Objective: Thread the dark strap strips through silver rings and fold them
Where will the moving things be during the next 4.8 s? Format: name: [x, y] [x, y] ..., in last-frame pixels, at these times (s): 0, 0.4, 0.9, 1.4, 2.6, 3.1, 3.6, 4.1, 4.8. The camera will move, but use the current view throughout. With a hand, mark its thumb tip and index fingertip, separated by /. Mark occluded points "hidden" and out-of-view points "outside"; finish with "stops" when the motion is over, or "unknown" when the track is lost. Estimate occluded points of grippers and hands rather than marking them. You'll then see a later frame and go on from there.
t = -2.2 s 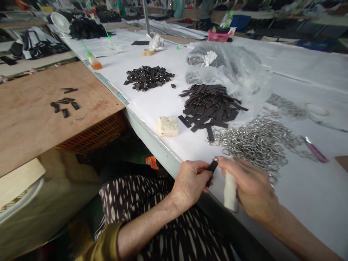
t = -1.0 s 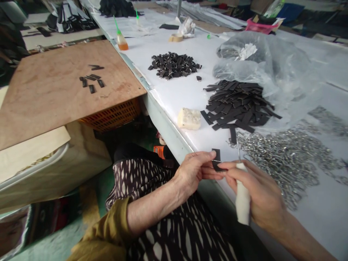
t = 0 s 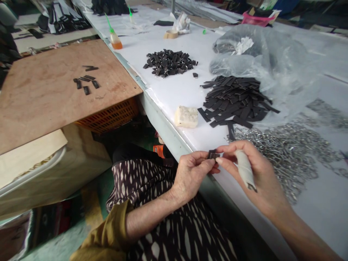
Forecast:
white-handled awl: [245, 169] [241, 166] [245, 165] [243, 166] [267, 132] [213, 106] [200, 105] [228, 105] [239, 131]
dark strap strip: [213, 154] [212, 156] [213, 155] [211, 155] [190, 142] [179, 135] [178, 134] [176, 134] [185, 142]
left hand: [217, 159]/[221, 159] [216, 160]/[220, 162] [216, 161]/[216, 156] [220, 160]/[222, 161] [195, 139]/[197, 145] [182, 133]/[184, 138] [180, 131]/[181, 136] [177, 132]/[180, 138] [186, 142]/[189, 148]
right hand: [221, 159]/[225, 155] [218, 158]/[223, 155] [220, 156]/[227, 156] [218, 156]/[227, 157] [227, 121]/[224, 122] [191, 106]/[196, 115] [184, 108]/[188, 115] [200, 106]/[202, 112] [211, 127]/[210, 134]

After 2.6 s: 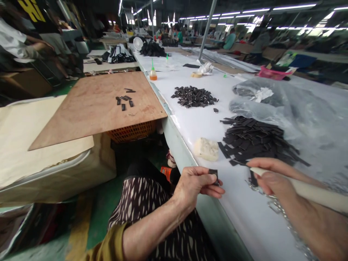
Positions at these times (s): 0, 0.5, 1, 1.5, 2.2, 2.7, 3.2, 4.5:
white-handled awl: [302, 189] [240, 147] [226, 142] [256, 150] [269, 180] [261, 179] [271, 181] [324, 190]
dark strap strip: [214, 176] [203, 167] [202, 166] [202, 166] [210, 175] [209, 174] [206, 178] [200, 159]
left hand: [220, 175]/[220, 180] [206, 165]/[206, 169] [203, 161]/[203, 167] [202, 162]/[202, 168] [210, 175]/[212, 182] [207, 172]/[207, 180] [207, 177]/[205, 184] [204, 157]/[202, 163]
right hand: [257, 167]/[251, 165] [218, 141]/[221, 150] [209, 140]/[212, 147] [226, 144]/[228, 149] [237, 167]/[237, 173] [230, 168]/[229, 173] [248, 173]/[252, 177] [278, 168]/[277, 175]

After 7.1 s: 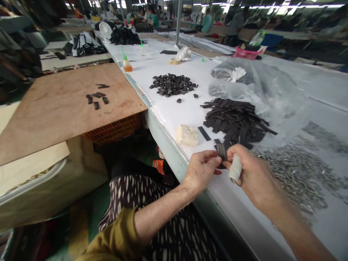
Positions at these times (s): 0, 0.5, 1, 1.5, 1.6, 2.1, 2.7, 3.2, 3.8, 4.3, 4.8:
white-handled awl: [236, 167] [221, 181] [248, 175] [265, 174] [276, 181] [261, 187] [259, 204] [227, 204] [242, 193] stops
dark strap strip: [221, 153] [206, 160] [209, 173] [217, 180] [220, 181] [224, 179] [216, 177] [207, 171] [214, 172] [214, 172] [214, 175]
silver metal ring: hidden hidden hidden [243, 166] [241, 168] [230, 176] [216, 175] [207, 170] [214, 177] [219, 175] hidden
left hand: [225, 158]/[227, 157] [213, 164]/[219, 171] [215, 171]/[213, 173] [224, 179]/[226, 180] [226, 180]/[230, 181] [224, 185]/[231, 187] [221, 180]/[223, 173] [206, 171]/[211, 168] [216, 175]/[221, 181] [216, 176]/[220, 183] [216, 178]/[222, 187]
right hand: [228, 166]/[230, 165] [214, 175]/[215, 174] [242, 170]/[240, 168] [249, 166]/[252, 167] [245, 167]/[252, 168] [236, 172]/[241, 174] [234, 183]/[237, 181] [220, 186]/[215, 191] [221, 179]/[226, 177] [219, 177]/[225, 174] [219, 178]/[226, 177]

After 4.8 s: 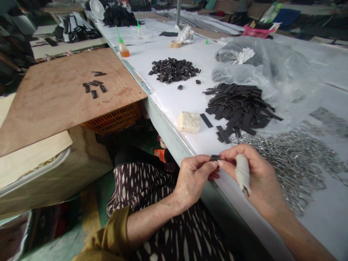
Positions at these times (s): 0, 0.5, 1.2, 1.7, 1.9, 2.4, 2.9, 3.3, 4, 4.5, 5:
white-handled awl: [243, 173] [242, 171] [238, 170] [252, 174] [272, 163] [240, 118] [210, 109] [203, 111] [253, 140] [241, 142] [250, 141]
dark strap strip: [215, 158] [214, 159] [212, 158] [206, 158] [203, 156] [193, 150] [188, 144] [188, 143] [196, 148] stops
left hand: [217, 161]/[222, 169] [222, 164]/[224, 166] [218, 160]/[221, 167] [210, 156]/[210, 162] [204, 154]/[205, 158] [188, 147]/[189, 156] [182, 139]/[182, 147] [182, 139]/[182, 147] [192, 147]/[194, 154] [191, 145]/[194, 154] [188, 147]/[189, 156]
right hand: [220, 161]/[227, 160] [217, 164]/[226, 161] [217, 161]/[225, 161] [223, 161]/[229, 161] [237, 153]/[236, 148] [204, 114]/[209, 121] [191, 111]/[196, 118] [187, 115]/[192, 120] [219, 135]/[220, 140] [212, 138]/[214, 143] [221, 136]/[223, 140]

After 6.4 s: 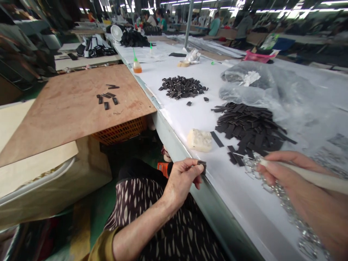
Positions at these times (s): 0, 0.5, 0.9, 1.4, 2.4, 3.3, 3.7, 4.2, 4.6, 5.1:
white-handled awl: [282, 173] [283, 176] [289, 177] [326, 182] [253, 182] [257, 182] [311, 202] [321, 217] [331, 214] [305, 205]
dark strap strip: [202, 167] [198, 107] [191, 103] stops
dark strap strip: [217, 139] [217, 139] hidden hidden [241, 191] [239, 191] [255, 201] [253, 199] [252, 187] [256, 187]
silver metal ring: hidden hidden hidden hidden hidden hidden [265, 177] [262, 184] stops
left hand: [205, 165]/[204, 173] [205, 111]/[203, 104] [224, 143]/[228, 145] [225, 139]/[227, 142] [246, 193]/[248, 195] [244, 193]/[244, 195] [263, 204]/[259, 204] [254, 201]/[259, 204] [243, 190]/[252, 199] [246, 190]/[254, 198]

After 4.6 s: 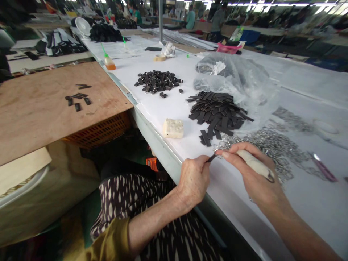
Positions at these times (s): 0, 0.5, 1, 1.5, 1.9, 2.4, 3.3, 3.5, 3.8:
white-handled awl: [254, 164] [243, 163] [239, 159] [243, 171] [221, 182] [217, 188] [229, 172] [231, 171] [233, 171]
dark strap strip: [211, 159] [214, 158] [212, 160] [210, 162] [200, 156] [199, 160] [205, 159] stops
silver metal ring: [215, 153] [217, 155] [215, 155] [211, 153] [199, 152] [200, 160] hidden hidden hidden
left hand: [206, 163]/[213, 169] [207, 163]/[215, 168] [209, 163]/[217, 167] [213, 163]/[206, 147] [205, 158]/[203, 153] [201, 154]/[198, 158] [209, 164]/[209, 164] [209, 165]/[210, 162] [212, 168]/[216, 165]
right hand: [226, 152]/[231, 155] [222, 153]/[226, 156] [222, 152]/[226, 156] [224, 158]/[226, 155] [215, 170]/[207, 169] [211, 174]/[204, 176] [210, 162]/[216, 159] stops

